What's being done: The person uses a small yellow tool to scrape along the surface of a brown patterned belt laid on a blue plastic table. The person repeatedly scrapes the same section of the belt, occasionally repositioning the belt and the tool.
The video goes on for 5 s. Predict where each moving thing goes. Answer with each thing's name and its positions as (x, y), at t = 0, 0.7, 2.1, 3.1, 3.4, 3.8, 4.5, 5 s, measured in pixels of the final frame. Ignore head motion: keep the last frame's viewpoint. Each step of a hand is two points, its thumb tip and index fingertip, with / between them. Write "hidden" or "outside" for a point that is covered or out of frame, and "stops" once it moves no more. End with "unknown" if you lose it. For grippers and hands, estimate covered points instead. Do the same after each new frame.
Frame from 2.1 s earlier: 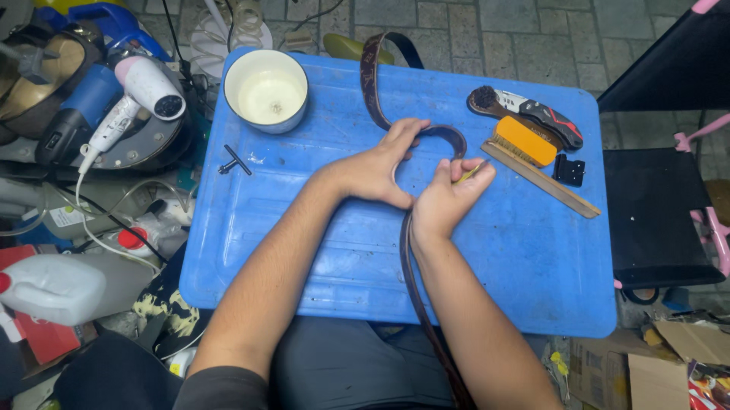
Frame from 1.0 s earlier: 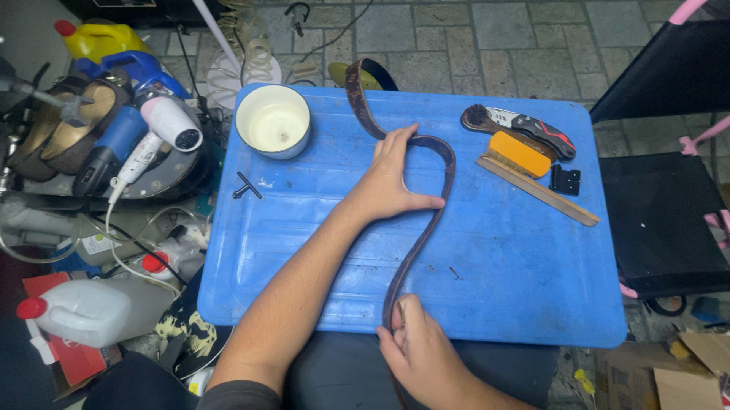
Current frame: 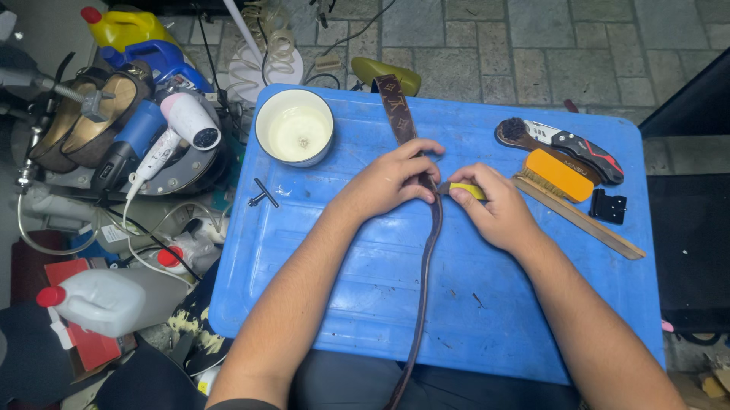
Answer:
small yellow scraper knife: (464, 190) (458, 184) (461, 195) (461, 190) (464, 195) (467, 211) (464, 213) (464, 204)
right hand: (453, 193)/(456, 181) (446, 187)/(450, 183) (450, 198)/(455, 196) (449, 194)/(454, 190) (453, 198)/(456, 195) (454, 212)/(458, 209) (453, 212)/(458, 208) (453, 204)/(457, 201)

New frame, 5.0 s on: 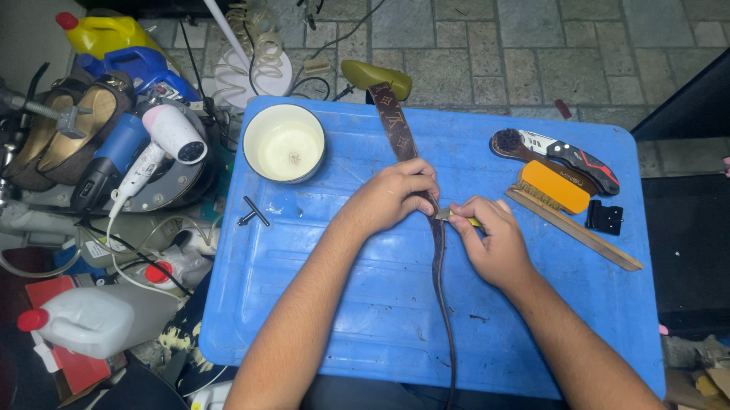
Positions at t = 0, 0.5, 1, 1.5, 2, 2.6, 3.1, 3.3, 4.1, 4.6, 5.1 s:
small yellow scraper knife: (464, 219) (466, 219) (465, 246) (465, 260) (465, 252) (468, 248) (463, 256) (470, 241) (463, 230) (461, 231) (462, 238)
right hand: (453, 219)/(457, 215) (453, 221)/(459, 218) (453, 249)/(454, 240) (460, 272)/(462, 264) (455, 262)/(459, 252) (455, 255)/(462, 251) (451, 265)/(454, 259) (457, 245)/(461, 240) (451, 225)/(455, 221) (450, 227)/(454, 224) (451, 233)/(454, 228)

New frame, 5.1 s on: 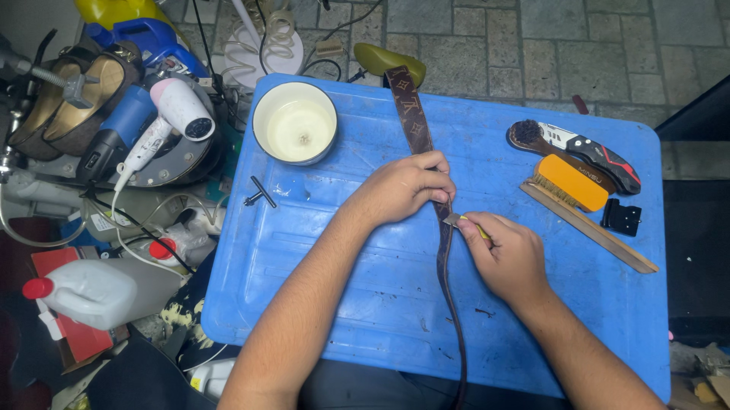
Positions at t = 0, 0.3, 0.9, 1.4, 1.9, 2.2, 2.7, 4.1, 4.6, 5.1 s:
small yellow scraper knife: (473, 229) (472, 230) (474, 233) (476, 223) (474, 230) (475, 223) (477, 225) (475, 234) (475, 246) (480, 227)
left hand: (448, 198)/(451, 195) (447, 198)/(451, 196) (448, 201)/(452, 198) (448, 202)/(451, 198) (450, 201)/(451, 199) (449, 203)/(452, 199) (449, 202)/(452, 198) (449, 214)/(450, 205) (449, 212)/(450, 203) (451, 209)/(451, 200)
right hand: (462, 223)/(465, 219) (461, 228)/(464, 222) (462, 232)/(463, 224) (464, 218)/(467, 213) (461, 229)/(461, 223) (464, 217)/(466, 214) (464, 220)/(466, 217) (462, 226)/(462, 223) (456, 240)/(457, 236) (469, 219)/(471, 215)

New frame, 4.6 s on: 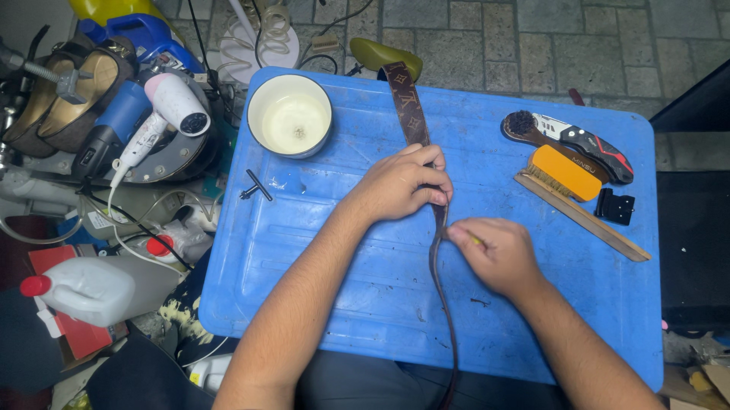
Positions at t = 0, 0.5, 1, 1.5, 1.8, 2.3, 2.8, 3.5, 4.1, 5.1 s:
small yellow scraper knife: (470, 238) (475, 219) (471, 235) (472, 219) (472, 225) (470, 221) (471, 227) (471, 226) (466, 244) (467, 239)
right hand: (451, 232)/(452, 228) (464, 211)/(466, 208) (455, 230)/(458, 228) (460, 210)/(461, 209) (458, 217)/(459, 214) (459, 212)/(460, 212) (459, 217)/(460, 219) (458, 218)/(458, 217) (451, 234)/(451, 235) (454, 229)/(454, 232)

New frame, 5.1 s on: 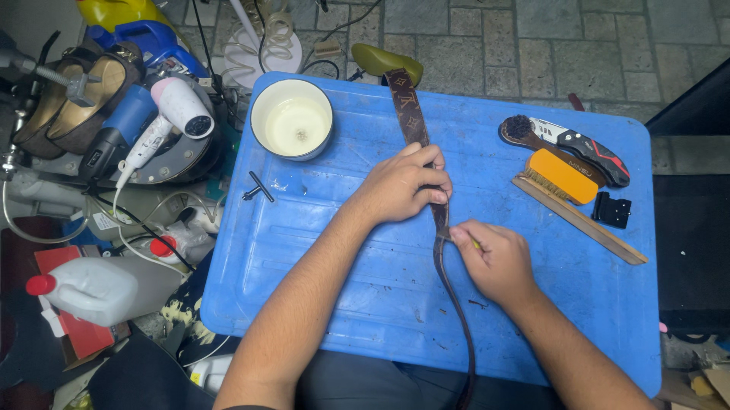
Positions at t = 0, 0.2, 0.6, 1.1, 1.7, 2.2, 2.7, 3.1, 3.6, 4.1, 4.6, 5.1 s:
brown patterned belt: (441, 229) (441, 226) (442, 229) (444, 228) (441, 228) (442, 227) (444, 227) (442, 228) (436, 229) (437, 243) (405, 245) (413, 238)
small yellow scraper knife: (468, 240) (467, 242) (469, 232) (470, 231) (467, 243) (468, 235) (472, 234) (462, 248) (491, 210) (476, 222) (449, 226) (440, 220)
left hand: (445, 204)/(445, 195) (444, 202)/(444, 193) (444, 202)/(445, 193) (444, 200)/(444, 193) (444, 201)/(444, 193) (443, 200)/(444, 192) (443, 200)/(443, 191) (444, 200)/(443, 192) (438, 202)/(450, 184) (471, 309)/(424, 251) (409, 265)/(407, 228) (413, 273)/(408, 236)
right hand: (454, 230)/(455, 233) (455, 231)/(455, 234) (458, 223)/(458, 224) (458, 221)/(461, 224) (454, 234)/(454, 237) (456, 226)/(457, 226) (458, 226)/(460, 227) (450, 243)/(448, 243) (494, 205)/(485, 214) (472, 228)/(463, 220) (451, 228)/(443, 232) (445, 224)/(438, 235)

